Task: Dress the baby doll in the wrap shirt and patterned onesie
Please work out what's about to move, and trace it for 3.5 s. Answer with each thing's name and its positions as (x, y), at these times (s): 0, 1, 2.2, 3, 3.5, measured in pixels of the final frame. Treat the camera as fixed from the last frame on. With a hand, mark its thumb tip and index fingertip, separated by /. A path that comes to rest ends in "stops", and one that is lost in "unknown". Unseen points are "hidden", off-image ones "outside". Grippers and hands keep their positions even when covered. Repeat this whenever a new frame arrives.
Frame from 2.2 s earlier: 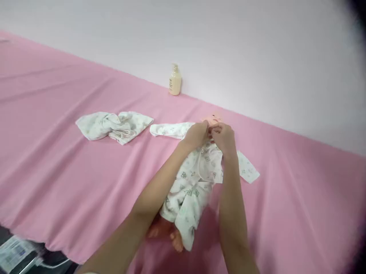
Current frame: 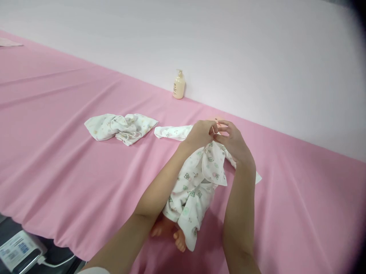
white printed wrap shirt: (212, 158) (211, 163) (233, 153) (235, 164) (235, 164)
green-patterned baby pants: (189, 199) (189, 199) (189, 199) (191, 193) (185, 213)
left hand: (210, 135)/(216, 134) (198, 154)/(209, 148) (175, 126)/(179, 120) (202, 154)/(202, 146) (179, 215)/(182, 190)
right hand: (216, 136)/(217, 122) (208, 156)/(208, 157) (252, 154)/(254, 144) (210, 157)/(211, 149) (192, 211)/(200, 192)

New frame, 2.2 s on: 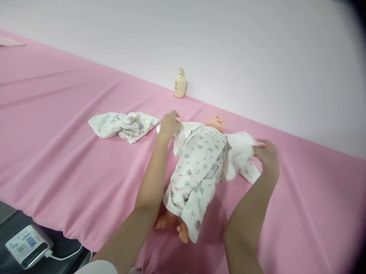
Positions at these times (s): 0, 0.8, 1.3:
white printed wrap shirt: (233, 151) (235, 161) (235, 161)
green-patterned baby pants: (193, 183) (193, 182) (190, 194)
left hand: (177, 124)/(181, 117) (203, 151)/(204, 143) (182, 209)/(184, 186)
right hand: (252, 151)/(254, 141) (211, 154)/(213, 147) (194, 206)/(202, 188)

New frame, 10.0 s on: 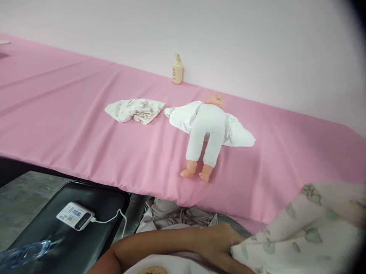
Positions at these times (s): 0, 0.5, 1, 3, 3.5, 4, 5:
green-patterned baby pants: (309, 232) (227, 213) (207, 214) (122, 142) (119, 140) (113, 138) (114, 136)
left hand: outside/(245, 273) (231, 205)/(248, 232) (203, 238)/(209, 242) (136, 131)/(134, 125) (145, 133)/(141, 125) (138, 126)/(136, 120) (189, 116)/(184, 104)

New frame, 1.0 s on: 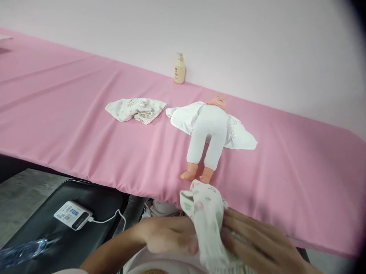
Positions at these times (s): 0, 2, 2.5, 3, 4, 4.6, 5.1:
green-patterned baby pants: (208, 221) (122, 142) (119, 140) (113, 137) stops
left hand: (206, 250)/(210, 251) (136, 131)/(134, 125) (145, 133)/(142, 125) (138, 126)/(137, 119) (191, 116)/(186, 104) (177, 112)/(178, 109) unknown
right hand: (238, 260)/(222, 234) (189, 138)/(188, 131) (193, 119)/(194, 116) (195, 113)/(193, 107) (191, 111)/(193, 105) (207, 105)/(206, 97) (210, 115)/(211, 110)

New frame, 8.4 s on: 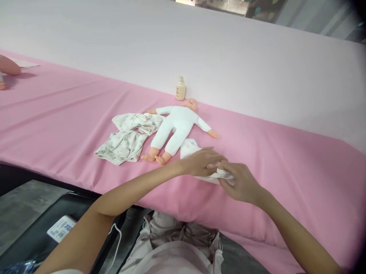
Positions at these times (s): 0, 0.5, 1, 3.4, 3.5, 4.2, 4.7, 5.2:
white printed wrap shirt: (200, 164) hidden hidden hidden hidden hidden outside outside

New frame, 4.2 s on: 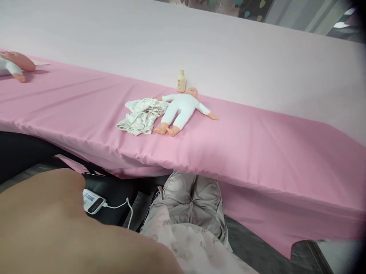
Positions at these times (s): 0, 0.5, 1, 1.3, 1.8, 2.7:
white printed wrap shirt: hidden (217, 215) (207, 206) (209, 197) (206, 212) (194, 195)

